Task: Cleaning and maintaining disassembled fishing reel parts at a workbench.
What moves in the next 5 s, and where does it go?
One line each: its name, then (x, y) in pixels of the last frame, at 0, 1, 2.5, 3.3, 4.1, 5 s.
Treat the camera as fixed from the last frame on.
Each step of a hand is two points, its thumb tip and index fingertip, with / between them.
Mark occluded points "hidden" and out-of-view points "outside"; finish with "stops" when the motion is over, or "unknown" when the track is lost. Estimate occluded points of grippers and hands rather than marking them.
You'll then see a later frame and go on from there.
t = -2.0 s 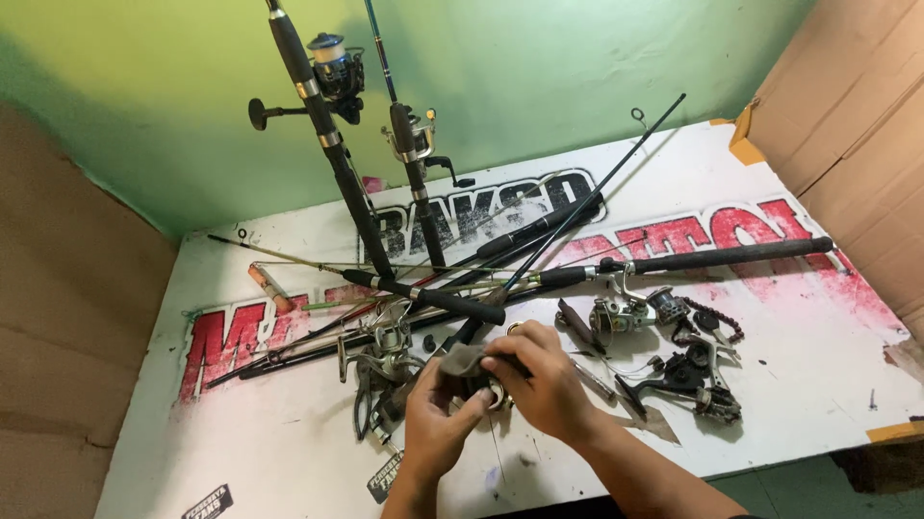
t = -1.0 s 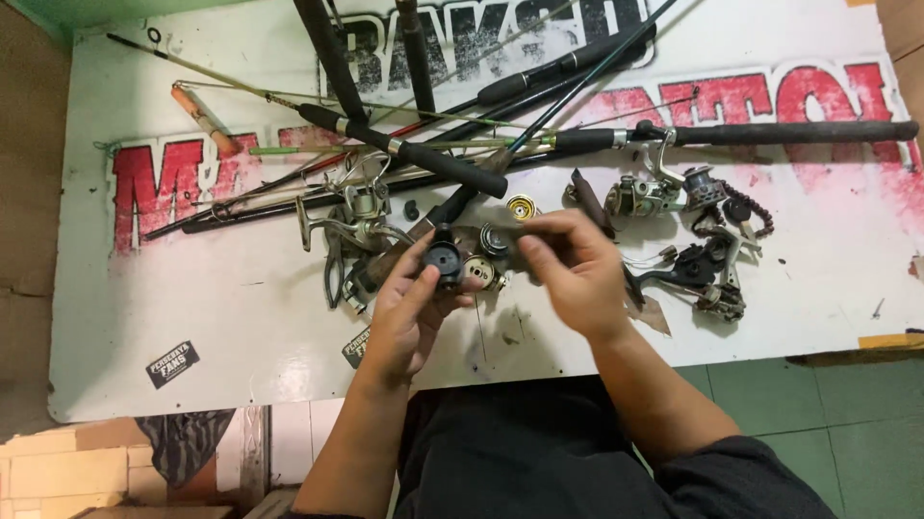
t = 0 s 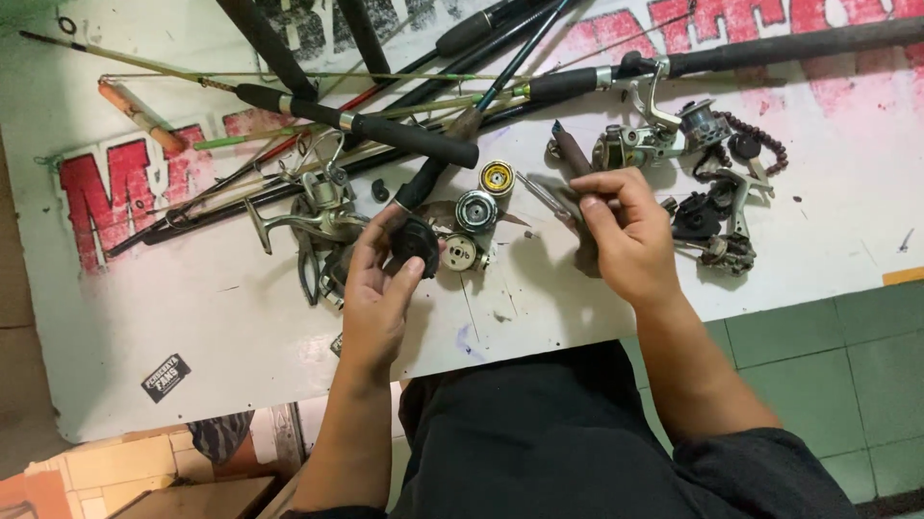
black reel spool: (414, 245) (503, 225) (567, 187) stops
silver metal reel spool: (703, 124) (703, 124) (701, 108) (718, 106) (428, 197) (427, 215)
gray folded sandpaper piece: (585, 231) (555, 240) hidden hidden (538, 198) (453, 209)
left hand: (419, 259)/(392, 209) (503, 263)/(505, 205) (493, 244)/(493, 218) (504, 231)/(511, 202) (434, 211)/(420, 174) (448, 232)/(424, 189)
right hand: (587, 197)/(575, 187) (531, 241)/(522, 215) (694, 128)/(726, 89) (705, 133)/(735, 88) (527, 216)/(511, 161) (473, 239)/(460, 224)

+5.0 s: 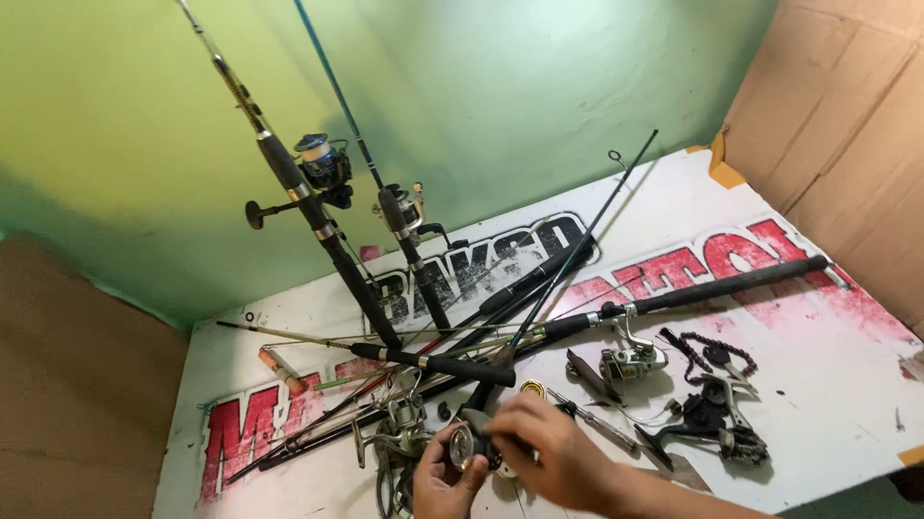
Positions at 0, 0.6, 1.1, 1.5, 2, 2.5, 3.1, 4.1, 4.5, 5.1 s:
silver metal reel spool: (468, 448) (456, 439) (457, 438) (466, 431) (462, 431) (457, 425) (465, 417) (458, 425) stops
left hand: (485, 461)/(465, 428) (468, 450)/(454, 423) (473, 451)/(461, 425) (478, 458)/(467, 421) (483, 458)/(474, 422) (480, 450)/(467, 415) (481, 447)/(465, 417) (487, 450)/(481, 429) stops
right hand: (496, 445)/(486, 433) (490, 461)/(481, 449) (484, 461)/(475, 446) (490, 442)/(480, 428) (487, 450)/(478, 440) (485, 445)/(475, 438) (496, 435)/(484, 423) (489, 444)/(479, 431) (490, 437)/(481, 426) (485, 452)/(476, 440)

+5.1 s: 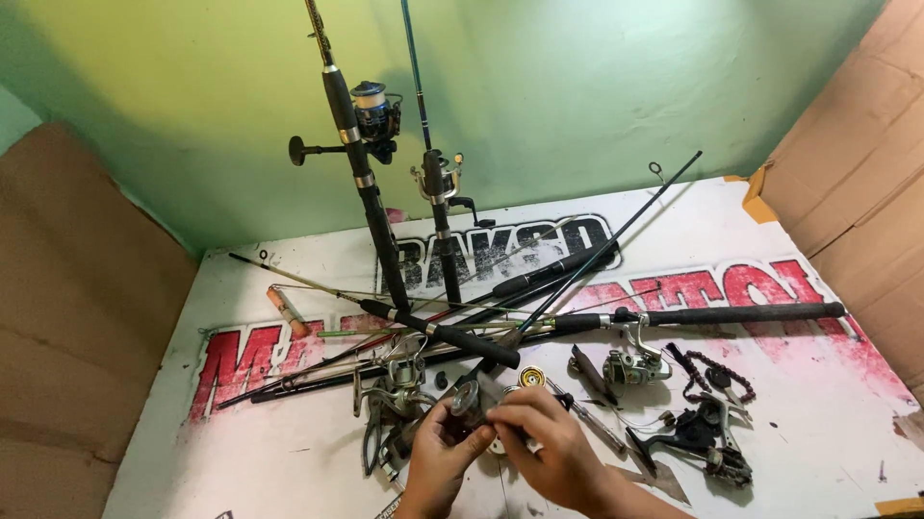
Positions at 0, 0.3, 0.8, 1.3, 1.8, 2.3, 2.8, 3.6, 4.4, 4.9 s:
silver metal reel spool: (468, 402) (466, 401) (464, 401) (464, 404) (472, 408) (470, 415) (476, 421) (475, 430) stops
gray folded sandpaper piece: (492, 392) (491, 391) (489, 390) (488, 392) (494, 402) (495, 410) (507, 432) (500, 430) (497, 438) (494, 431)
left hand: (490, 433)/(481, 406) (489, 434)/(478, 408) (486, 430)/(481, 408) (488, 434)/(481, 408) (490, 440)/(487, 412) (488, 446)/(477, 405) (495, 448)/(490, 419) (494, 461)/(490, 423) (487, 466)/(481, 429) (481, 461)/(475, 426)
right hand: (498, 429)/(492, 417) (499, 432)/(490, 418) (498, 434)/(490, 422) (497, 433)/(488, 421) (502, 429)/(493, 415) (506, 437)/(497, 422) (506, 454)/(501, 438) (509, 475)/(499, 459) stops

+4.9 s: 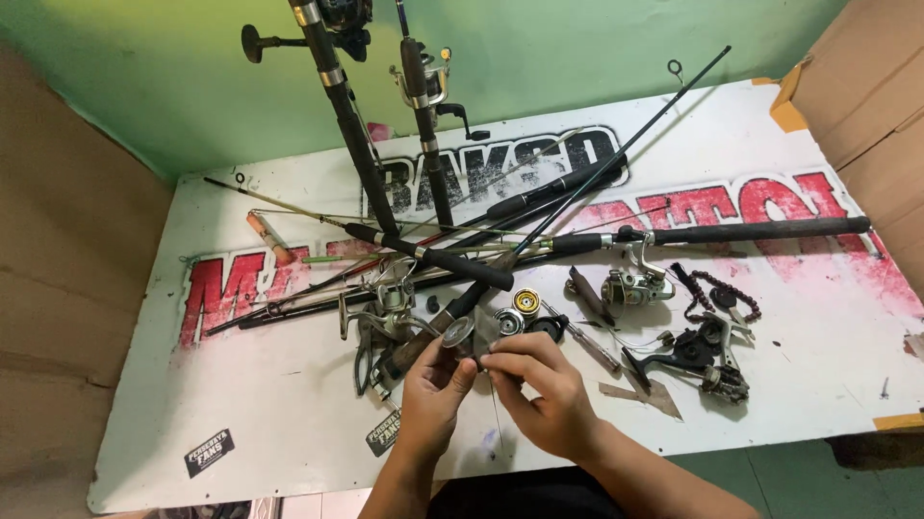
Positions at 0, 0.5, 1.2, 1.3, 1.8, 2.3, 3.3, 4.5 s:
silver metal reel spool: (461, 336) (463, 339) (465, 336) (462, 333) (464, 330) (464, 331) (463, 328) (480, 341)
left hand: (473, 365)/(469, 334) (480, 368)/(472, 334) (477, 365)/(468, 333) (471, 362)/(464, 332) (476, 357)/(466, 327) (477, 358)/(467, 328) (475, 357)/(472, 331) (489, 372)/(487, 341)
right hand: (494, 375)/(486, 362) (494, 370)/(487, 358) (500, 349)/(490, 344) (496, 357)/(488, 351) (500, 351)/(490, 348) (502, 352)/(489, 352) (494, 367)/(487, 360) (504, 358)/(493, 346)

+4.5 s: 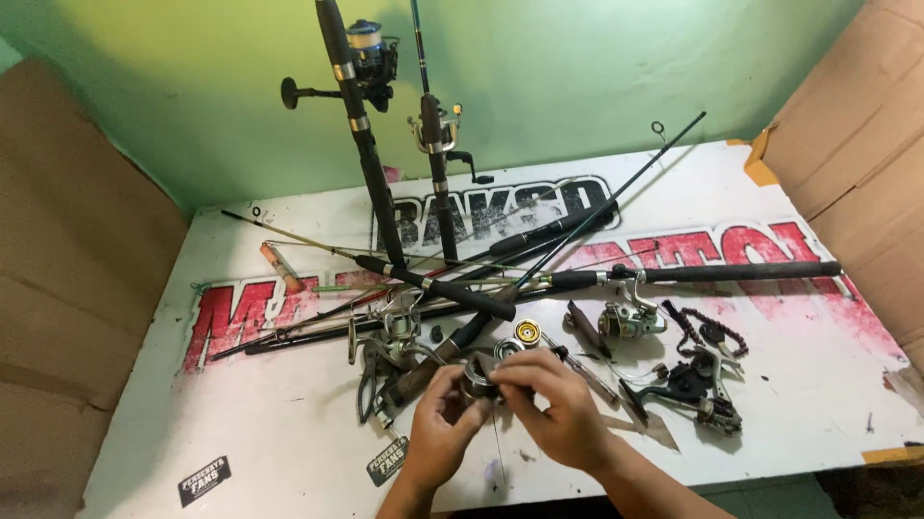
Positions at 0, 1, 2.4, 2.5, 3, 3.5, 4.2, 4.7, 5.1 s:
gray folded sandpaper piece: (492, 366) (499, 378) (500, 377) (501, 379) (521, 372) (502, 363) (507, 361) (486, 364) (484, 364)
left hand: (487, 409)/(486, 378) (499, 409)/(491, 384) (489, 407)/(486, 375) (486, 411)/(483, 378) (490, 405)/(470, 366) (503, 399)/(484, 363) (457, 387)/(458, 355) (469, 403)/(460, 363) (468, 399)/(459, 360)
right hand: (503, 392)/(493, 380) (504, 403)/(494, 391) (499, 423)/(491, 418) (504, 417)/(499, 411) (510, 377)/(520, 352) (499, 387)/(494, 380) (512, 379)/(513, 362) (506, 390)/(490, 391) (508, 391)/(492, 388)

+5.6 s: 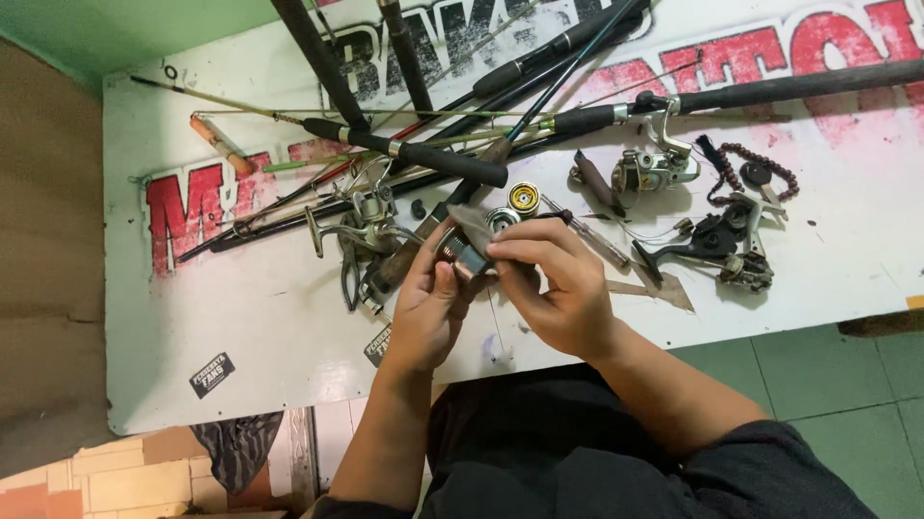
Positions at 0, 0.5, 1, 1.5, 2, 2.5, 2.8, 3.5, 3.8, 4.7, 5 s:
silver metal reel spool: (463, 252) (457, 252) (461, 254) (460, 256) (459, 255) (462, 249) (460, 253) (471, 270) (464, 267) (443, 255) (452, 266)
gray folded sandpaper piece: (475, 228) (474, 240) (546, 250) (500, 268) (513, 254) (495, 246) (492, 239) (493, 256) (483, 246) (501, 231) (465, 233)
left hand: (445, 264)/(453, 219) (455, 282)/(443, 229) (453, 279)/(446, 213) (435, 274)/(450, 220) (441, 279)/(446, 227) (471, 277)/(452, 227) (472, 281)/(452, 235) (469, 292)/(465, 243) (473, 294)/(465, 240) (423, 266)/(443, 224) (435, 276)/(454, 234)
right hand: (502, 253)/(489, 248) (501, 269)/(486, 275) (555, 236)/(545, 220) (502, 272)/(496, 248) (519, 265)/(518, 239) (494, 271)/(494, 256) (490, 273)/(482, 272) (506, 260)/(498, 255) (496, 272)/(494, 263) (508, 248)/(510, 235) (493, 255)/(477, 256)

